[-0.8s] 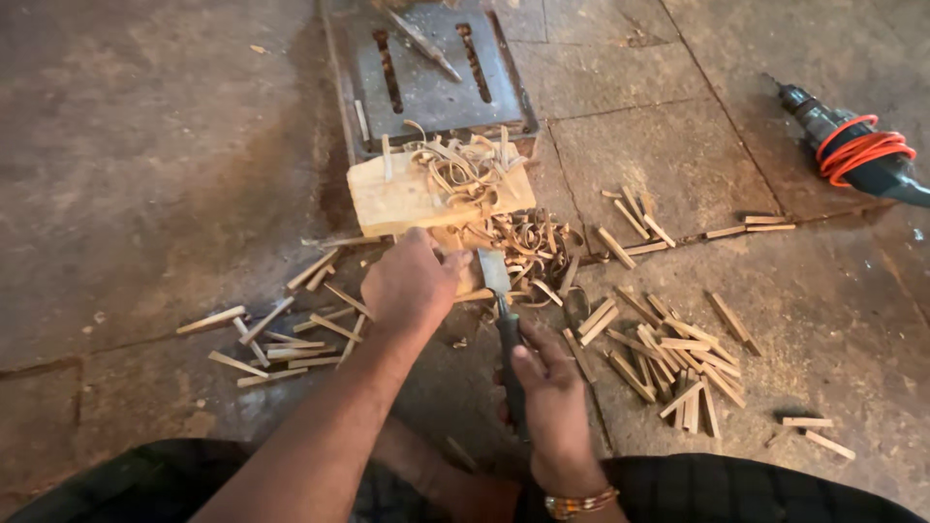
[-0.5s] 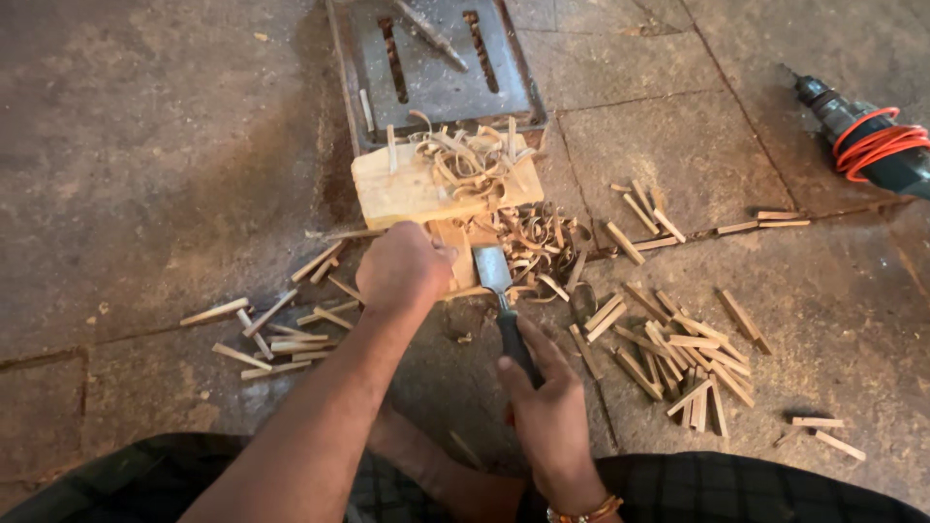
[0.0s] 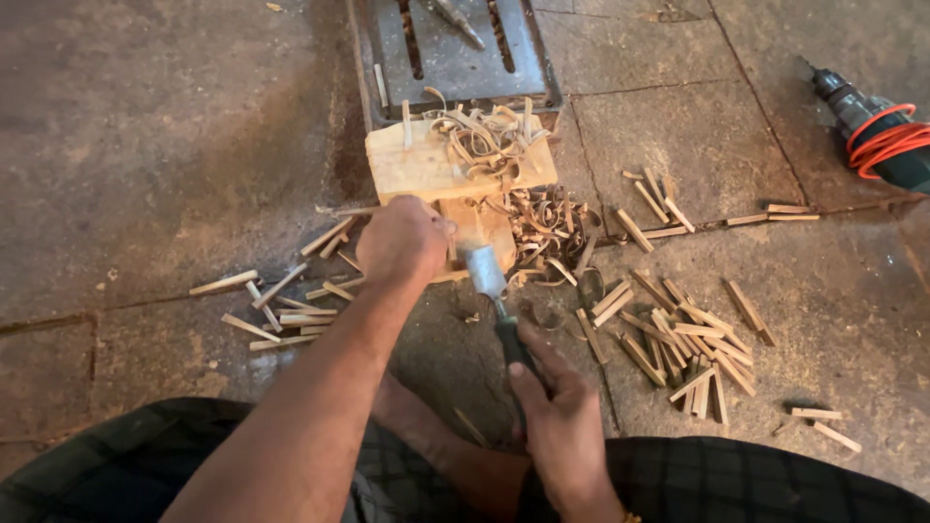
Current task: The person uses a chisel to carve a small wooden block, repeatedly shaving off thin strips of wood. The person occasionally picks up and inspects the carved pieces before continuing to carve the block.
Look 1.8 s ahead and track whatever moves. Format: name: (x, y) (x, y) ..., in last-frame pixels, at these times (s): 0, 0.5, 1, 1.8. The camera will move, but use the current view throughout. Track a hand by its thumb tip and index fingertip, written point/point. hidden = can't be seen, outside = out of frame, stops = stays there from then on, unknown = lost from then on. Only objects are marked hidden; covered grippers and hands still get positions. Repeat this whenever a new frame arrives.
chisel with dark handle: (506, 327) (500, 334) (489, 336) (514, 288)
left hand: (454, 226)/(440, 232) (455, 225)/(438, 230) (460, 279)/(415, 272) (455, 234)/(433, 235)
right hand: (513, 370)/(520, 328) (509, 379)/(517, 344) (496, 386)/(506, 353) (519, 326)/(518, 298)

